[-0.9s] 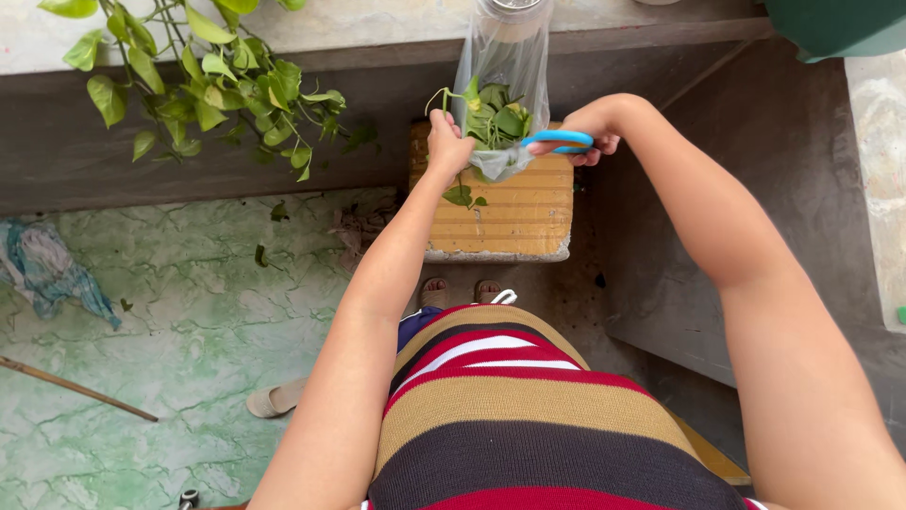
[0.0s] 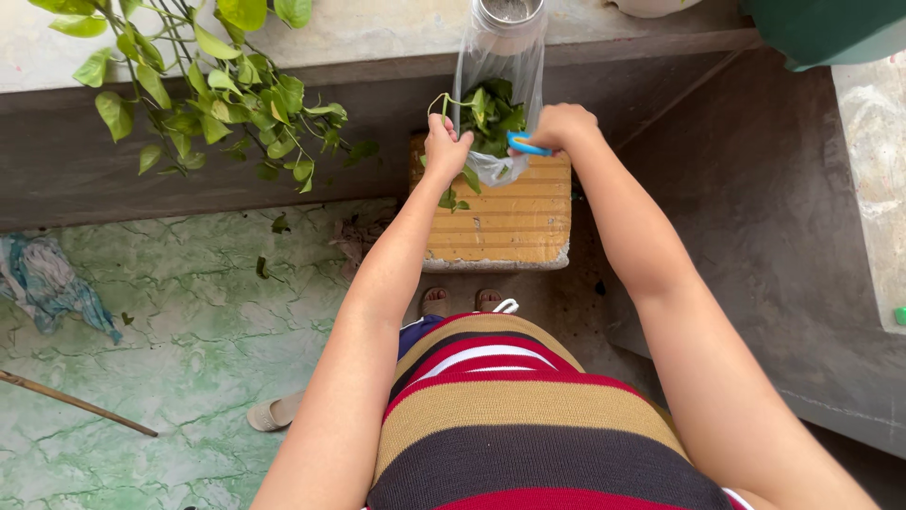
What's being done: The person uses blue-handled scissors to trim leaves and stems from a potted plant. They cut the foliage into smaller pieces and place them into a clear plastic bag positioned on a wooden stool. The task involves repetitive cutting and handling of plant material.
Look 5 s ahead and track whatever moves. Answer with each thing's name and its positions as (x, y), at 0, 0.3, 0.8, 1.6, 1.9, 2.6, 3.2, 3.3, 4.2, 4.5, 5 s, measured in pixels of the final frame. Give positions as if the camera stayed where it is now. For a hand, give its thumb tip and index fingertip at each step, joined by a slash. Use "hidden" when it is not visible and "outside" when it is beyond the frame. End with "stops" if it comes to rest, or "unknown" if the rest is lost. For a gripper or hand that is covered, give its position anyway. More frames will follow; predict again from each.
blue-handled scissors: (521, 142) (569, 123) (507, 130) (495, 142) (492, 130) (493, 152) (497, 133) (494, 135) (490, 141) (496, 133) (491, 160)
leafy pothos vine cutting: (444, 130) (443, 100) (485, 109) (477, 120) (477, 110) (459, 104) (473, 108) (471, 109) (474, 101) (471, 105) (456, 95)
left hand: (462, 134)/(448, 126) (436, 85)/(442, 92) (483, 97)/(467, 61) (451, 109)/(451, 115) (447, 105)/(444, 102) (428, 94)/(425, 94) (454, 116)/(452, 116) (448, 116)/(450, 116) (456, 113)/(453, 100) (457, 121)/(454, 119) (432, 103)/(434, 102)
right hand: (514, 160)/(555, 151) (575, 151)/(585, 170) (520, 137)/(516, 183) (504, 152)/(502, 195) (496, 140)/(502, 175) (511, 167)/(494, 213) (501, 145)/(508, 182) (500, 147)/(506, 181) (490, 158)/(493, 198) (496, 146)/(505, 184) (491, 178)/(493, 204)

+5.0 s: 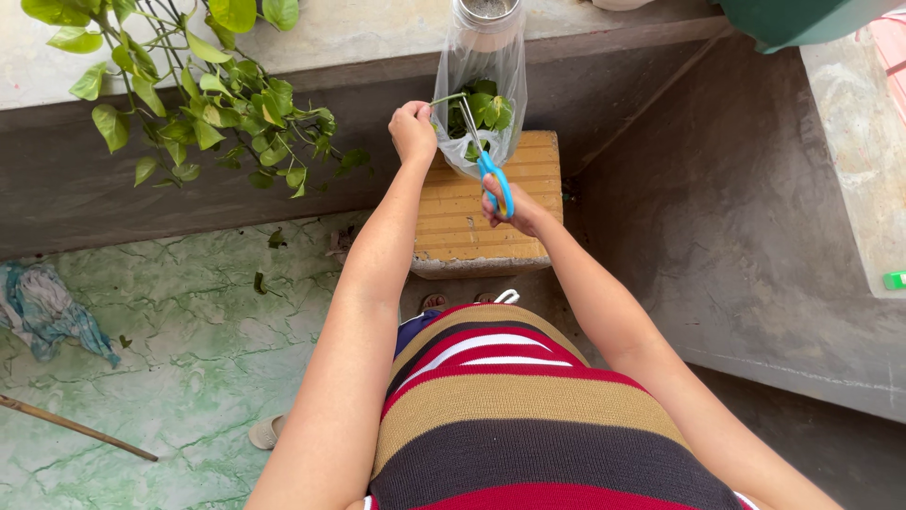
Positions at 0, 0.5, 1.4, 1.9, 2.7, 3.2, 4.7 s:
blue-handled scissors: (484, 159) (476, 147) (529, 156) (511, 143) (357, 200) (299, 176) (345, 71)
leafy pothos vine cutting: (447, 99) (462, 112) (503, 108) hidden hidden hidden hidden
left hand: (424, 108)/(426, 107) (453, 113)/(452, 114) (505, 121)/(500, 103) (474, 100)/(469, 87) (331, 165)/(347, 171) (241, 136)/(243, 135) (255, 39)/(285, 51)
right hand: (486, 175)/(488, 202) (483, 158)/(489, 197) (534, 160)/(533, 204) (517, 154)/(514, 198) (366, 239)/(367, 235) (300, 196)/(314, 209) (329, 96)/(345, 102)

